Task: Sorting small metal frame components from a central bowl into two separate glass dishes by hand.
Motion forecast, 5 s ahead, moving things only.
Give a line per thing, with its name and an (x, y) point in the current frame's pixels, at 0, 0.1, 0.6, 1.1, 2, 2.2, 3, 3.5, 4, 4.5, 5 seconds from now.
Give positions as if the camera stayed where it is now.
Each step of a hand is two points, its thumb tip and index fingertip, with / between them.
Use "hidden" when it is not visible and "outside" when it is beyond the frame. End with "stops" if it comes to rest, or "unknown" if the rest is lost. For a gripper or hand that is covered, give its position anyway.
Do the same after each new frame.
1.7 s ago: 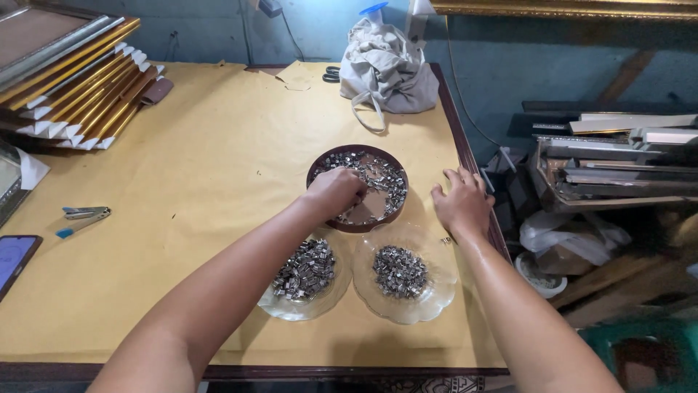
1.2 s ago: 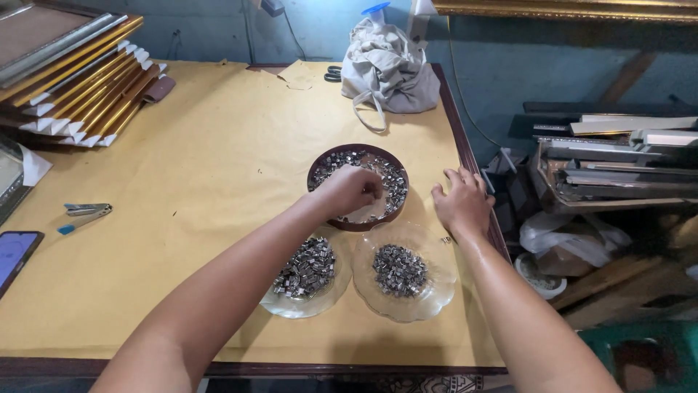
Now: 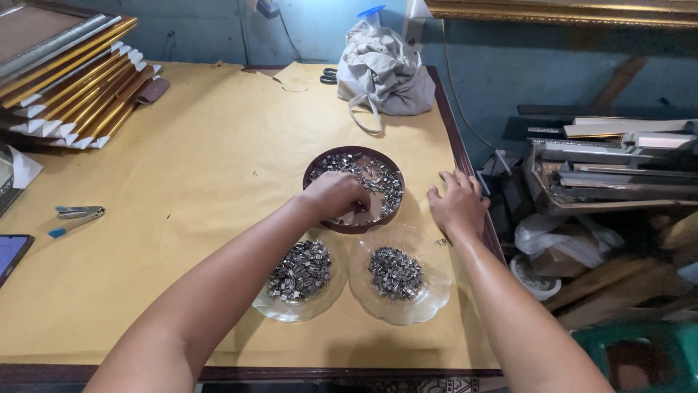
left hand: (358, 208)/(365, 210) (360, 209)/(366, 212) (357, 205)/(360, 209) (360, 208)/(366, 202) (367, 208)/(367, 205) (366, 207)/(368, 202) (374, 211)/(372, 207) (375, 212)/(375, 211) (295, 249)/(298, 243) (333, 208)/(337, 202) (347, 208)/(346, 204)

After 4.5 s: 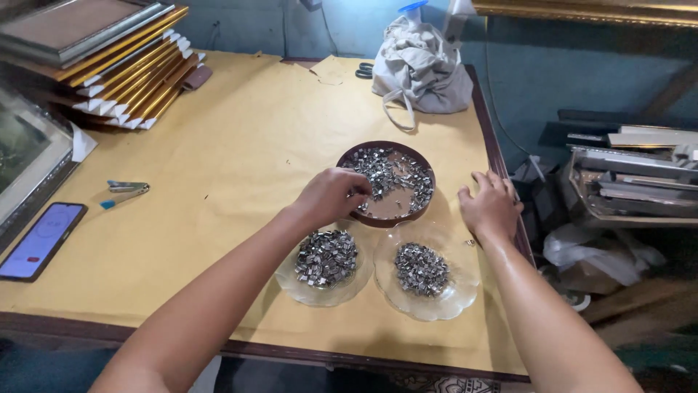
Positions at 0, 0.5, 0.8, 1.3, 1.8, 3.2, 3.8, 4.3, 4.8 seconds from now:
pinch of small metal clips: hidden hidden hidden hidden hidden hidden hidden (396, 172) (381, 177)
left hand: (366, 199)/(370, 194) (378, 201)/(377, 197) (388, 187)/(390, 181) (391, 189)/(391, 185) (389, 194)/(393, 190) (398, 191)/(395, 189) (397, 195)/(399, 193) (411, 164)/(406, 172) (404, 204)/(403, 197)

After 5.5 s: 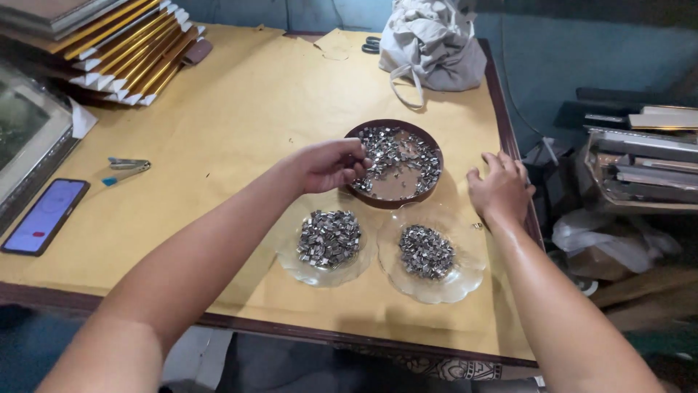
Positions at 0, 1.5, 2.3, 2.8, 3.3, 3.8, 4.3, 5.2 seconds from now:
pinch of small metal clips: hidden hidden hidden (385, 142) (384, 162) (403, 148) (380, 155) (383, 154)
left hand: (364, 158)/(366, 158) (278, 167)/(276, 154) stops
right hand: (474, 168)/(483, 156) (387, 174)/(388, 170) (404, 157)/(400, 156) (383, 141)/(382, 145) (388, 168)/(384, 164) (397, 128)/(394, 134) (380, 161)/(377, 159) (383, 162)/(382, 158)

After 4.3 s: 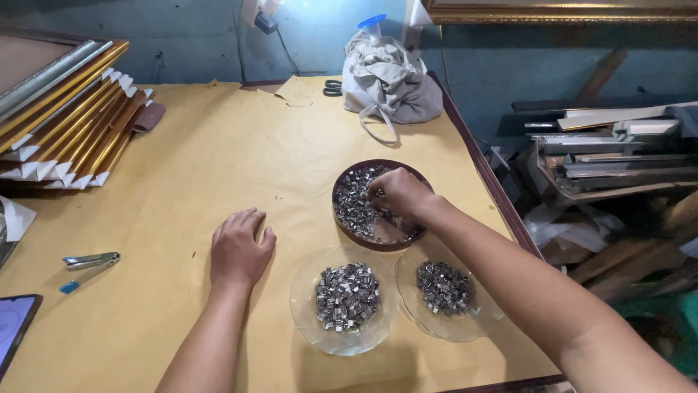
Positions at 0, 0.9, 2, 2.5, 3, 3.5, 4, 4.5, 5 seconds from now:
pinch of small metal clips: (372, 198) (376, 197) (377, 196) (371, 241) hidden hidden hidden hidden hidden
right hand: (374, 203)/(370, 201) (377, 204)/(375, 200) (376, 197)/(381, 198) (368, 218)/(347, 221) (377, 211)/(353, 207) (383, 214)/(382, 211) (379, 221)/(376, 218) (379, 215)/(378, 209) (361, 204)/(363, 206)

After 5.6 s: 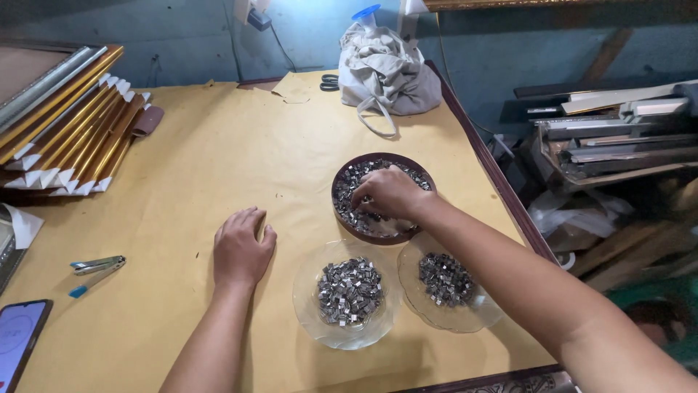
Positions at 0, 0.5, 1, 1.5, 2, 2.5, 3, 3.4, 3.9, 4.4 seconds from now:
right hand: (360, 207)/(354, 206) (362, 206)/(356, 207) (379, 163)/(373, 166) (370, 188)/(369, 185) (370, 195)/(366, 193) (367, 194)/(364, 193) (372, 201)/(367, 201) (366, 198)/(367, 196) (363, 177)/(365, 189) (362, 201)/(361, 199)

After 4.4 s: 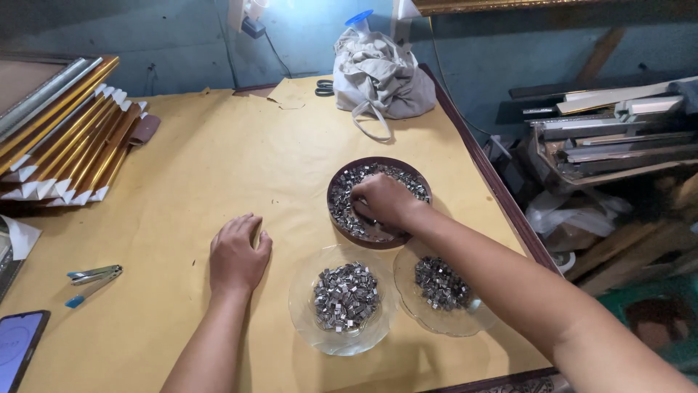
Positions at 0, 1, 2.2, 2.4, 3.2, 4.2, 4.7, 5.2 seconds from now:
right hand: (357, 205)/(356, 204) (363, 201)/(354, 200) (364, 225)/(355, 223) (367, 222)/(360, 220) (370, 222)/(367, 218) (365, 209)/(364, 205) stops

